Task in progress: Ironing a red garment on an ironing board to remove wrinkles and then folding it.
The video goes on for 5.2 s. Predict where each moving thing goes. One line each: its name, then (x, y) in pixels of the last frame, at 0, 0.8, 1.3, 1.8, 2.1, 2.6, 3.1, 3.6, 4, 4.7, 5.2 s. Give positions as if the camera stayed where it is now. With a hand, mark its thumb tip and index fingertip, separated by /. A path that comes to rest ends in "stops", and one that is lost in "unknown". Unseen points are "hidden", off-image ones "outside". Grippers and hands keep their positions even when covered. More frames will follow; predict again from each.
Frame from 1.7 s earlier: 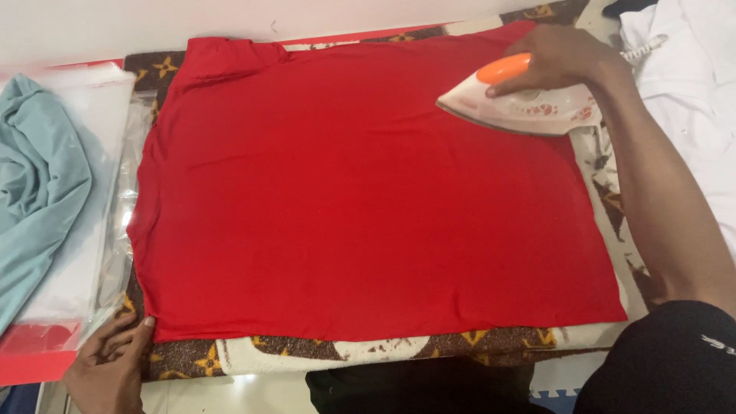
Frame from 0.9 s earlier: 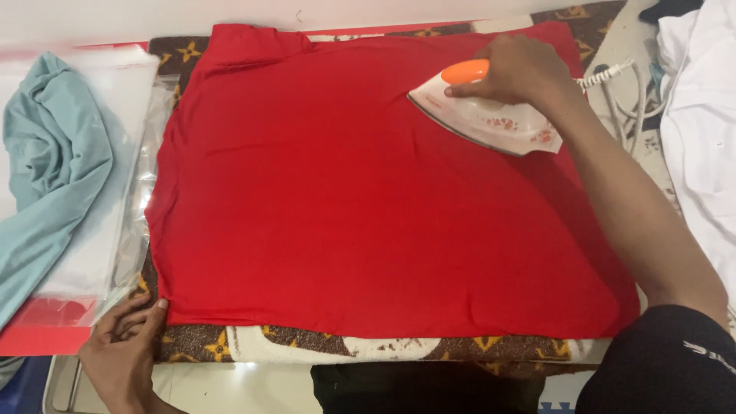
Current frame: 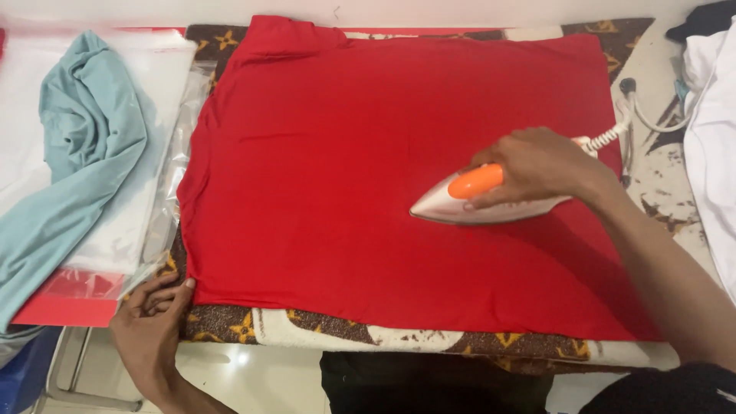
white iron with orange handle: (489, 195) (440, 65) (406, 63) (364, 151) (328, 112) (281, 119) (264, 102) (273, 95) (284, 106) (372, 206) (419, 59)
right hand: (467, 210)/(468, 179) (405, 38)/(450, 36) (367, 39)/(411, 36) (337, 167)/(353, 147) (284, 103)/(331, 85) (243, 125)/(279, 95) (216, 94)/(253, 72) (229, 88)/(261, 61) (246, 102)/(285, 82) (351, 229)/(364, 203) (380, 37)/(426, 27)

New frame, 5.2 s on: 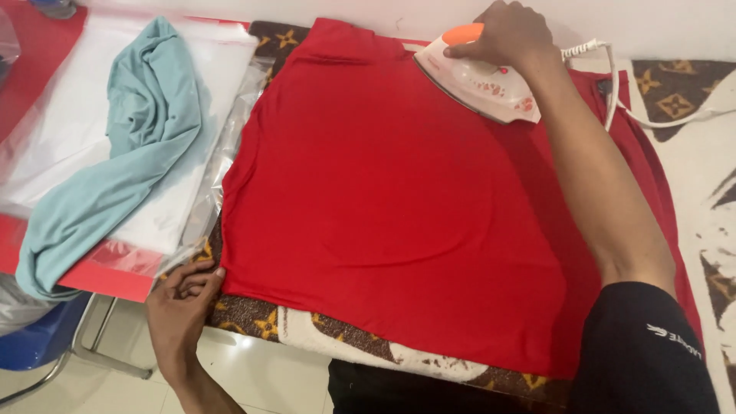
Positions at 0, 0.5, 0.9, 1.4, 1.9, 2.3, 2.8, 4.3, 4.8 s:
white iron with orange handle: (481, 78) (543, 116) (544, 229) (609, 166) (656, 134) (670, 137) (654, 231) (671, 141) (647, 119)
right hand: (444, 52)/(493, 47) (508, 98)/(567, 94) (512, 234)/(540, 223) (566, 133)/(630, 146) (621, 103)/(682, 111) (643, 92)/(685, 84) (629, 222)/(640, 209) (652, 85)/(707, 113) (635, 63)/(692, 79)

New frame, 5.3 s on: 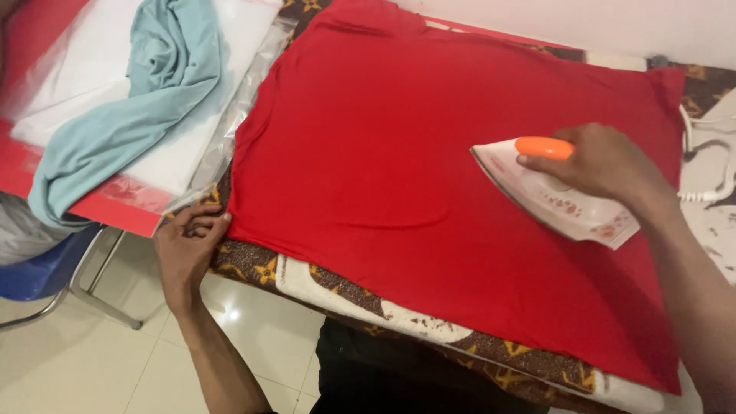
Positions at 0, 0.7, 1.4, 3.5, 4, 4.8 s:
white iron with orange handle: (554, 190) (427, 224) (652, 134) hidden hidden hidden
left hand: (227, 214)/(220, 209) (227, 215)/(221, 209) (225, 216)/(221, 209) (237, 257)/(218, 205) (243, 229)/(225, 191) (212, 212)/(204, 196)
right hand: (522, 160)/(555, 173) (396, 230)/(414, 203) (635, 81)/(689, 89) unknown

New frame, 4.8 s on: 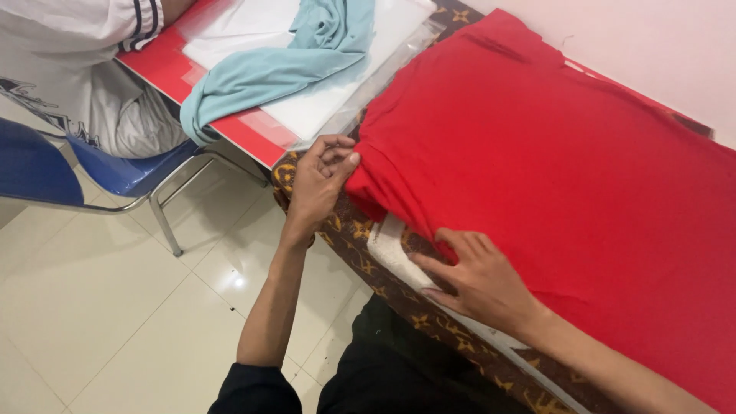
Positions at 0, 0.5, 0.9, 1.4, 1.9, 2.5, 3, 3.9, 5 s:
red T-shirt: (569, 207) (563, 204) (567, 203) (559, 205) (562, 205) (559, 205) (569, 201) (575, 200) (622, 220)
left hand: (355, 155)/(349, 141) (348, 200)/(342, 177) (375, 240)/(360, 180) (345, 238)/(350, 212) (322, 263)/(355, 248) (341, 258)/(346, 243) (399, 151)/(388, 164) (385, 170)/(381, 170) (365, 167)/(374, 160)
right hand: (422, 290)/(415, 256) (440, 261)/(410, 239) (441, 239)/(421, 213) (394, 266)/(378, 227) (388, 288)/(362, 285) (376, 285)/(362, 283) (471, 161)/(464, 154) (464, 200)/(459, 167) (452, 264)/(422, 234)

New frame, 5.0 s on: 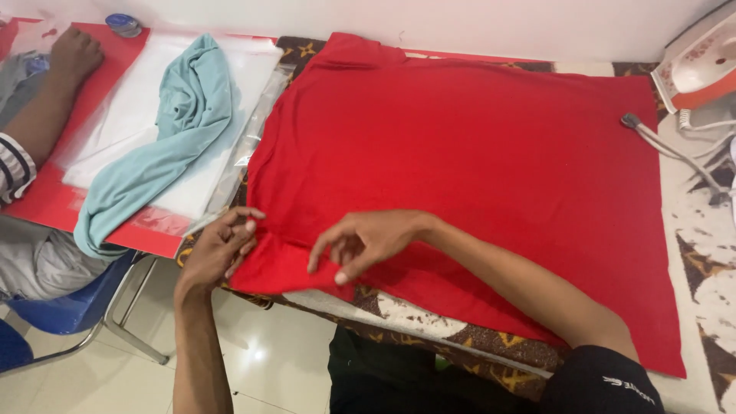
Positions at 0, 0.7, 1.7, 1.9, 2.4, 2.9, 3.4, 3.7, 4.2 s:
red T-shirt: (460, 190) (462, 192) (440, 189) (449, 190) (449, 182) (448, 180) (456, 184) (451, 185) (443, 188)
left hand: (252, 224)/(260, 213) (253, 222)/(237, 213) (248, 278)/(258, 254) (271, 226)/(261, 198) (307, 206)/(304, 203) (304, 199)/(301, 187) (286, 220)/(280, 220) (275, 211)/(274, 215) (310, 235)/(298, 216)
right hand: (338, 289)/(310, 270) (399, 162)/(393, 145) (329, 244)/(298, 239) (353, 209)/(342, 184) (353, 227)/(344, 185) (343, 250)/(343, 240) (360, 283)/(359, 276) (357, 283)/(343, 270) (445, 208)/(443, 189)

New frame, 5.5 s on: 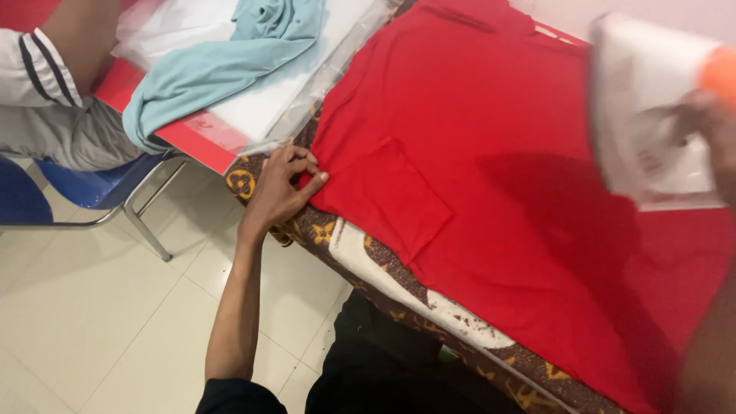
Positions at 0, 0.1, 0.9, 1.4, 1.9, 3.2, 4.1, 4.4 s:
white iron with orange handle: (667, 115) (540, 177) (428, 202) (411, 190) (437, 217) (423, 173) (454, 227) (504, 283)
right hand: (626, 128)/(661, 112) (537, 171)/(559, 150) (398, 203)/(423, 182) (374, 184)/(404, 166) (413, 229)/(428, 207) (387, 160)/(412, 140) (431, 235)/(446, 218) (484, 291)/(502, 270)

